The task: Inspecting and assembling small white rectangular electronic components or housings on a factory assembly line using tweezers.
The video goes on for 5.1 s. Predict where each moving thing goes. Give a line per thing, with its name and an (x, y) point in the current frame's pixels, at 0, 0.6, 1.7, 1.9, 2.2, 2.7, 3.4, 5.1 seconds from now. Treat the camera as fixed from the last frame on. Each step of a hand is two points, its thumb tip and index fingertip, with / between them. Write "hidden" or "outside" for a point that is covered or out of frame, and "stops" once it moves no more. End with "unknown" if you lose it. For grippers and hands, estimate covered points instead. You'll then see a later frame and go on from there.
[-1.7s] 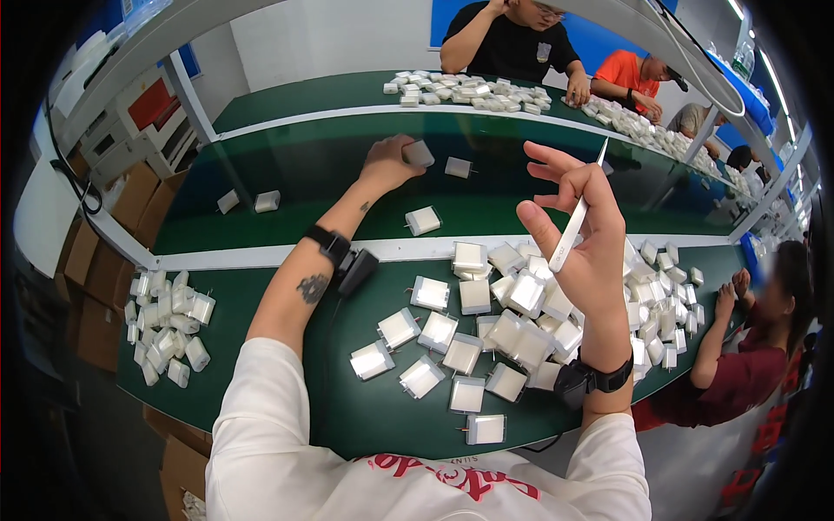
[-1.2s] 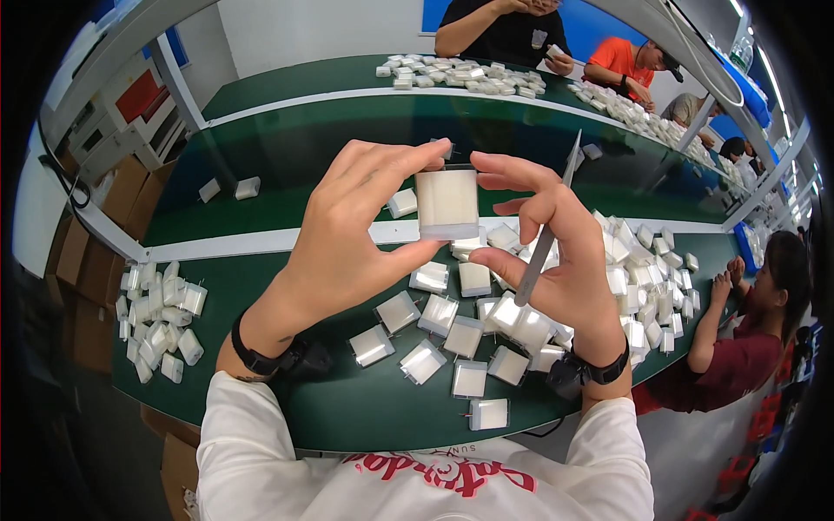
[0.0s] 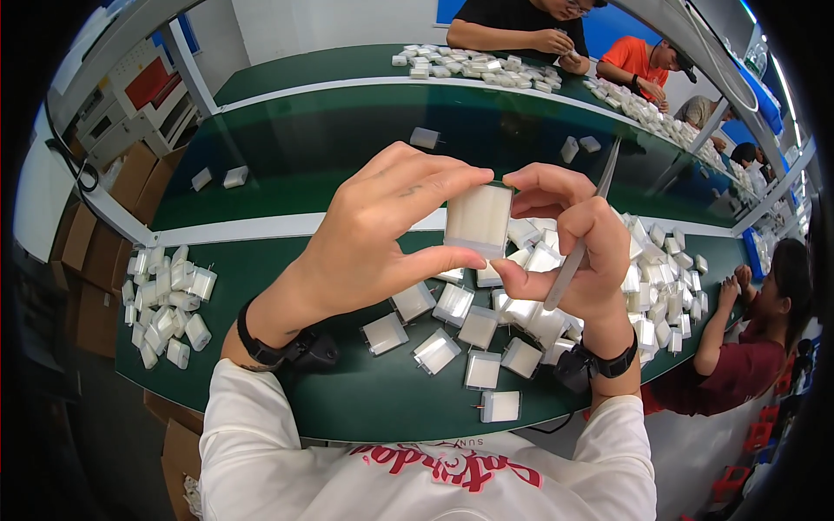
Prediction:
metal tweezers: (582, 234) (585, 231) (716, 226) (713, 209) (697, 212) (692, 203) (613, 203) (658, 192)
white rectangular component: (477, 220) (460, 203) (260, 178) stops
white rectangular component: (569, 148) (569, 148) (569, 148) (569, 148) (569, 148) (553, 180) (630, 186) (350, 155)
white rectangular component: (589, 143) (589, 143) (589, 143) (589, 143) (589, 143) (589, 143) hidden (500, 130)
left hand: (470, 267)/(480, 181) (442, 251)/(459, 149) (494, 163)/(482, 124) (525, 156)/(508, 125) (517, 156)/(512, 132) (522, 198)/(530, 164) (507, 189)/(507, 132) (495, 147)/(497, 122)
right hand: (492, 258)/(560, 240) (481, 272)/(561, 230) (680, 167)/(708, 186) (660, 171)/(697, 185) (648, 172)/(685, 187) (642, 165)/(680, 181) (530, 239)/(602, 211) (600, 184)/(647, 179)

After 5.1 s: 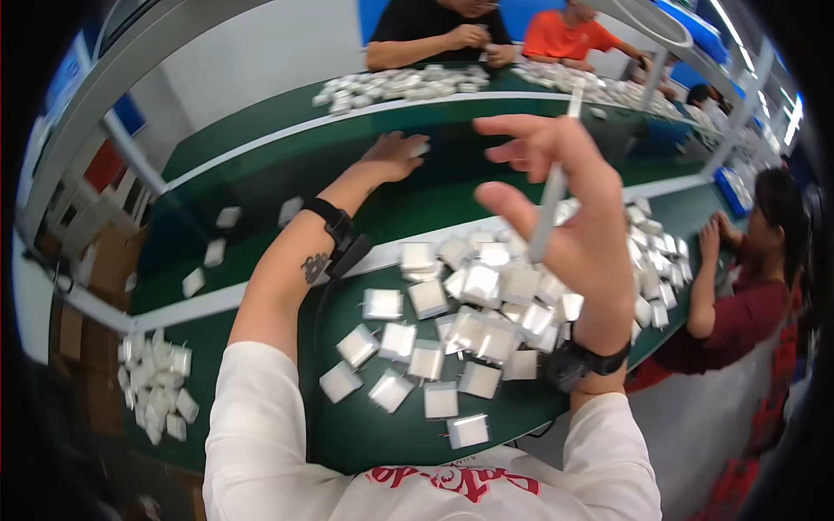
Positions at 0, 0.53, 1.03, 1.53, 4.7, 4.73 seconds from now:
metal tweezers: (556, 182) (488, 185) (454, 233) (454, 244) (447, 217) (448, 218)
white rectangular component: (417, 148) (404, 172) (370, 234) (375, 250) (211, 249) (211, 249)
left hand: (418, 166)/(415, 141) (397, 150)/(396, 126) (366, 280)/(345, 183) (364, 290)/(350, 215) (59, 248)/(72, 188) (73, 241)/(88, 190)
right hand: (483, 196)/(537, 172) (439, 224)/(479, 188) (390, 283)/(422, 243) (386, 296)/(437, 259) (413, 242)/(414, 209) (413, 244)/(412, 211)

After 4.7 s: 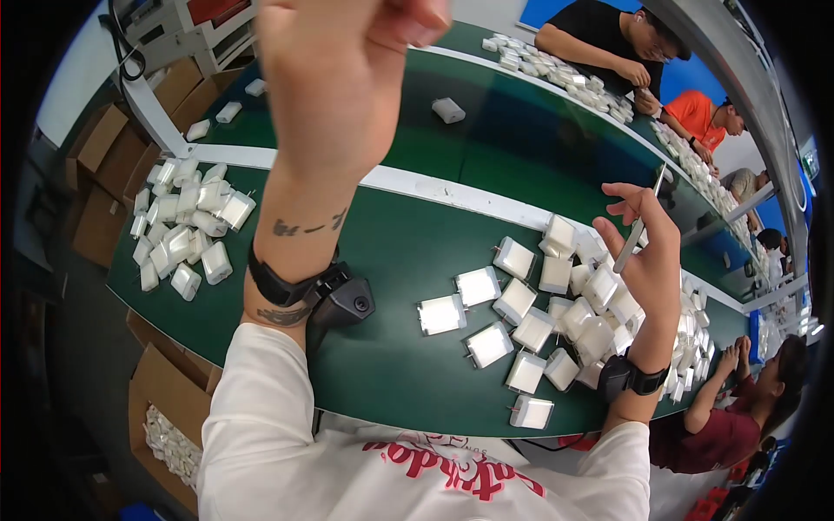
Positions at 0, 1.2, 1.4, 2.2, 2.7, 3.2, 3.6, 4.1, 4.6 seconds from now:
metal tweezers: (640, 223) (638, 219) (636, 220) (697, 231) (705, 226) (673, 235) (664, 251) (658, 248) (647, 241)
white rectangular component: (728, 262) (728, 262) (728, 262) (728, 262) (597, 213) (668, 217) (617, 223) (606, 211) (590, 202)
left hand: outside (503, 115)/(473, 93) (480, 62)/(515, 48) (559, 165)/(544, 168) (574, 215)/(596, 212) (619, 187)/(623, 145) (562, 253)/(593, 183) (572, 257)/(617, 163) (564, 230)/(612, 171)
right hand: (596, 224)/(616, 198) (628, 226)/(620, 188) (628, 228)/(619, 192) (687, 231)/(693, 215) (698, 232)/(702, 215) (612, 249)/(668, 236) (587, 257)/(648, 252) (604, 257)/(645, 239) (615, 242)/(635, 226)

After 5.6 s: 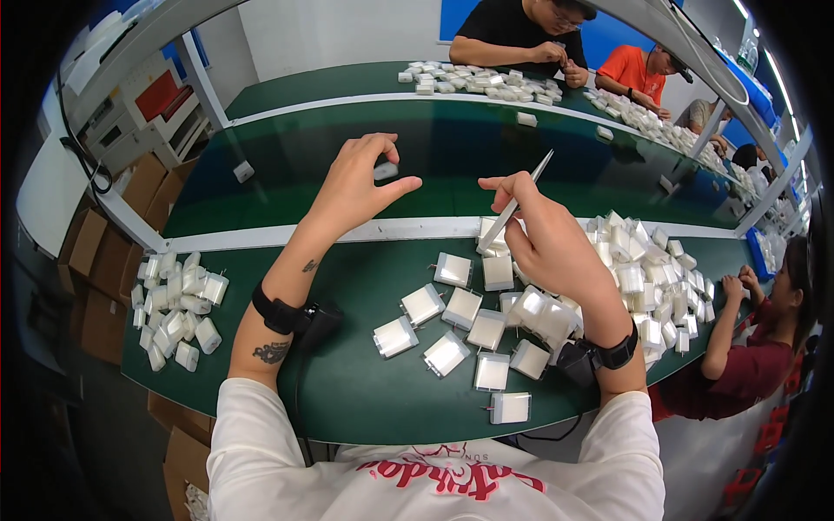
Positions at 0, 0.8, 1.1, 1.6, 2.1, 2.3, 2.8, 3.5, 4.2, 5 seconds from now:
metal tweezers: (513, 203) (531, 160) (500, 103) (509, 117) (531, 158) (561, 196) (558, 220) (562, 212) (537, 220) (529, 199)
white rectangular component: (526, 119) (526, 119) (485, 108) (480, 117) (290, 114) (310, 124) (466, 158) (492, 157) (483, 178) (447, 190)
left hand: (410, 180)/(389, 160) (438, 216)/(437, 221) (442, 219)/(442, 222) (447, 217)/(446, 221) (448, 224)/(424, 114) (465, 267)/(467, 161) (474, 270)/(464, 185) (451, 253)/(452, 168) (458, 260)/(478, 183) (433, 228)/(428, 175)
right hand: (516, 219)/(509, 202) (511, 186)/(524, 164) (505, 135)/(504, 121) (499, 137)/(492, 123) (523, 185)/(533, 159) (505, 267)/(551, 203) (479, 280)/(538, 234) (481, 264)/(544, 211) (465, 253)/(519, 219) (476, 236)/(513, 201)

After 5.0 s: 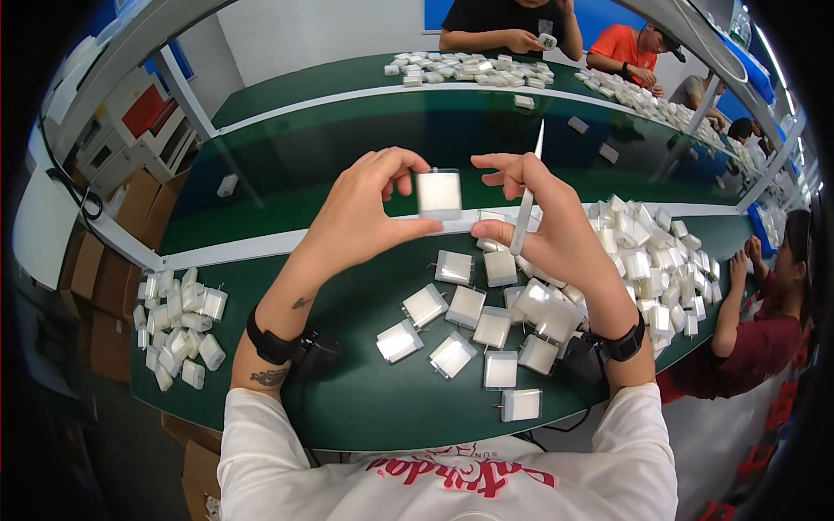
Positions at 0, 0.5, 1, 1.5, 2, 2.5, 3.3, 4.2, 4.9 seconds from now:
metal tweezers: (528, 193) (510, 200) (493, 108) (494, 106) (463, 87) (553, 192) (522, 223) (547, 211) (646, 152)
white rectangular component: (439, 194) (388, 187) (298, 193) stops
white rectangular component: (524, 102) (524, 102) (487, 103) (455, 105) (428, 108) (443, 202) (461, 234) (463, 211) (320, 208)
left hand: (429, 229)/(419, 173) (411, 186)/(399, 179) (428, 211)/(426, 214) (430, 213)/(430, 218) (424, 201)/(412, 176) (458, 253)/(446, 153) (472, 276)/(477, 177) (454, 252)/(448, 180) (502, 160)/(476, 134)
right hand: (473, 236)/(511, 197) (475, 221)/(499, 201) (494, 122)/(492, 116) (491, 122)/(490, 112) (448, 99)/(461, 99) (520, 255)/(545, 193) (482, 270)/(505, 227) (477, 252)/(526, 216) (599, 133)/(625, 135)

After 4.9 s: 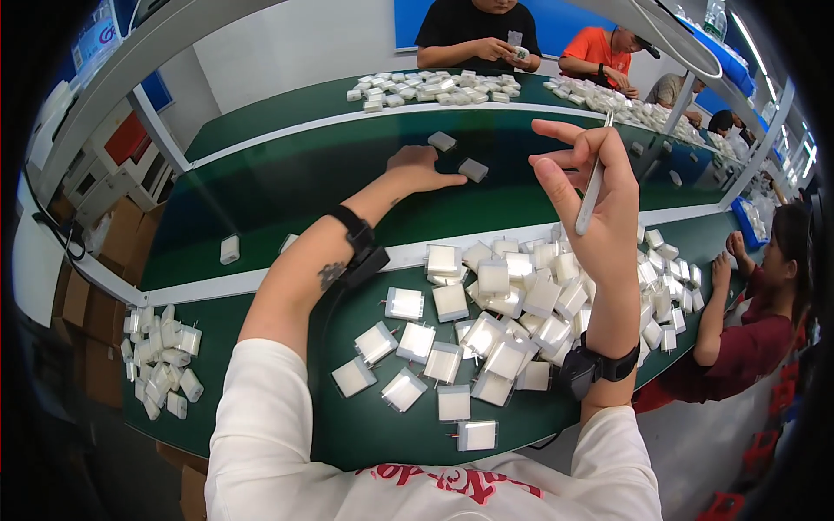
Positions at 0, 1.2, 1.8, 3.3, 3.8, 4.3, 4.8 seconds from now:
metal tweezers: (594, 176) (495, 248) (514, 259) (496, 258) (502, 273) (507, 269) (478, 235)
white rectangular component: (473, 169) (414, 264) (417, 274) (413, 262) (416, 267) (414, 256) (385, 207)
left hand: (460, 183)/(435, 157) (393, 311)/(385, 228) (406, 328)/(400, 230) (391, 307)/(384, 225) (405, 311)/(360, 205) (397, 301)/(362, 204) (384, 231)/(368, 186)
right hand: (538, 160)/(570, 158) (419, 315)/(476, 263) (420, 321)/(485, 277) (420, 316)/(480, 249) (413, 320)/(481, 282) (416, 311)/(480, 277) (425, 258)/(462, 241)

